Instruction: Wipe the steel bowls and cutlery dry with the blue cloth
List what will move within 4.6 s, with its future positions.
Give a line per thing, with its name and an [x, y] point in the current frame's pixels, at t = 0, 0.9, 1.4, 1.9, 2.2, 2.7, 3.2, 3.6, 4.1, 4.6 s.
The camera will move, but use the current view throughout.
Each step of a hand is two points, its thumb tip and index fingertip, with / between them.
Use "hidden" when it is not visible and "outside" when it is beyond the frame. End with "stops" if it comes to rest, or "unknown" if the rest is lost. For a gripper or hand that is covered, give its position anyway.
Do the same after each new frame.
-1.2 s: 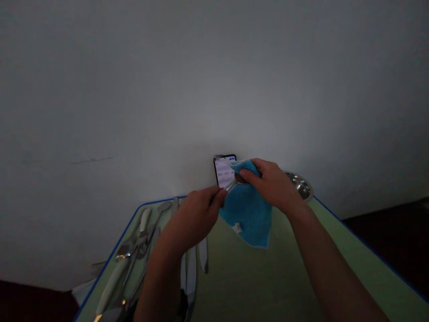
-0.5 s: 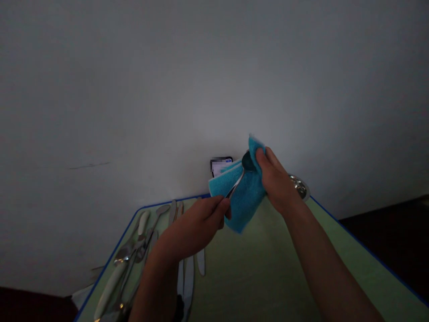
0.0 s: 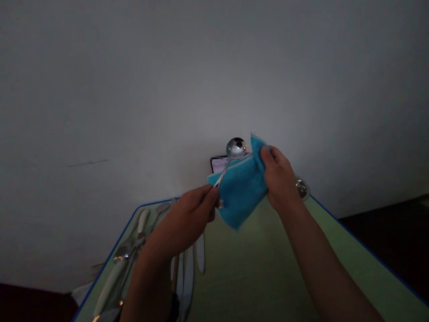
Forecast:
blue cloth: [241, 184] [239, 170] [227, 189] [234, 176] [236, 176] [221, 182] [225, 211] [230, 217] [258, 227] [264, 265]
long steel spoon: [220, 179] [222, 185] [223, 186] [228, 190] [230, 192] [227, 179] [224, 195] [209, 193] [204, 204] [232, 208]
left hand: [221, 191]/[217, 210] [220, 189]/[215, 209] [225, 194]/[223, 208] [228, 198]/[225, 215] [231, 199]/[229, 218] [226, 188]/[228, 205] [207, 178]/[207, 176] [188, 174]/[193, 174] [184, 178]/[189, 181] [209, 187]/[214, 181]
right hand: [262, 146]/[254, 152] [239, 163]/[250, 148] [237, 159]/[229, 167] [247, 156]/[243, 157] [250, 156]/[247, 158] [228, 168]/[225, 175] [222, 201]/[219, 197] [224, 208]/[226, 210] [243, 226]/[237, 210] [227, 212]/[221, 218]

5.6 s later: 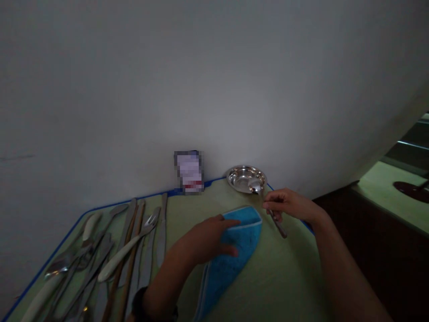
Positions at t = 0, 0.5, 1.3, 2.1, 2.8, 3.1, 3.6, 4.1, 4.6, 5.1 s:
blue cloth: [229, 255] [217, 222] [217, 221] [208, 218] [208, 218] [208, 218] [207, 235] [199, 237] [190, 236] [205, 218]
long steel spoon: [269, 210] [284, 212] [282, 205] [282, 206] [288, 211] [287, 209] [285, 212] stops
white-handled fork: [127, 247] [127, 247] [127, 247] [127, 247] [127, 247] [127, 247] [123, 247] [119, 247] [114, 246] [174, 243]
left hand: [234, 253]/[240, 226] [204, 223]/[217, 216] [205, 224]/[217, 216] [256, 191]/[255, 189] [243, 200]/[248, 185] [242, 207]/[241, 186] [166, 235]/[160, 220] unknown
right hand: [264, 205]/[267, 211] [278, 209]/[277, 208] [275, 198]/[276, 199] [276, 202]/[277, 202] [280, 206]/[284, 208] [278, 201]/[282, 203] [217, 215]/[217, 211] [188, 223]/[195, 221] [192, 210]/[194, 208] [223, 204]/[223, 205]

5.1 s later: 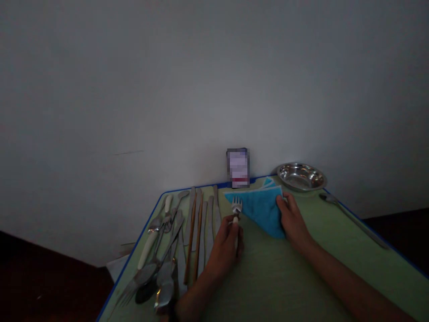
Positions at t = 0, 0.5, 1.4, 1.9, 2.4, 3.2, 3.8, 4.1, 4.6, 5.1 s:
blue cloth: [261, 207] [269, 195] [285, 214] [272, 234] [282, 218] [265, 227] [266, 226] [275, 235] [299, 187] [273, 208]
white-handled fork: [235, 224] [236, 223] [237, 220] [231, 221] [226, 220] [224, 220] [222, 220] [224, 219] [236, 220] [237, 221]
left hand: [238, 223]/[241, 223] [238, 221]/[242, 222] [236, 223]/[242, 226] [240, 223]/[233, 213] [244, 227]/[238, 230] unknown
right hand: [278, 197]/[276, 198] [281, 198]/[280, 194] [284, 191]/[274, 193] [276, 229]/[268, 202] [292, 204]/[289, 195] [282, 210]/[273, 202] [287, 216]/[283, 210] [285, 201]/[279, 207] [296, 187]/[296, 183] [296, 222]/[280, 199]

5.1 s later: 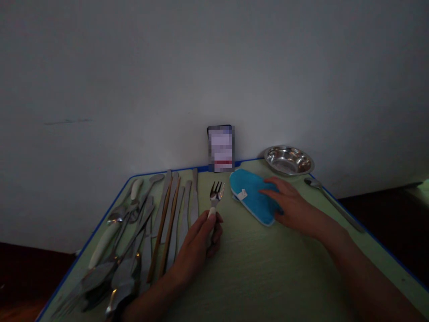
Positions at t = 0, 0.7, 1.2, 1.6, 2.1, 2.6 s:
blue cloth: [256, 195] [253, 194] [227, 215] [227, 207] [223, 210] [220, 209]
white-handled fork: [212, 211] [226, 223] [227, 230] stops
left hand: [214, 214]/[222, 224] [228, 227]/[235, 234] [232, 231]/[236, 241] [230, 232]/[238, 241] [232, 234]/[234, 247] [231, 229]/[233, 238]
right hand: [279, 210]/[264, 186] [263, 190]/[263, 192] [241, 210]/[244, 197] [251, 197]/[248, 210] [240, 206]/[242, 214] [237, 205]/[239, 209]

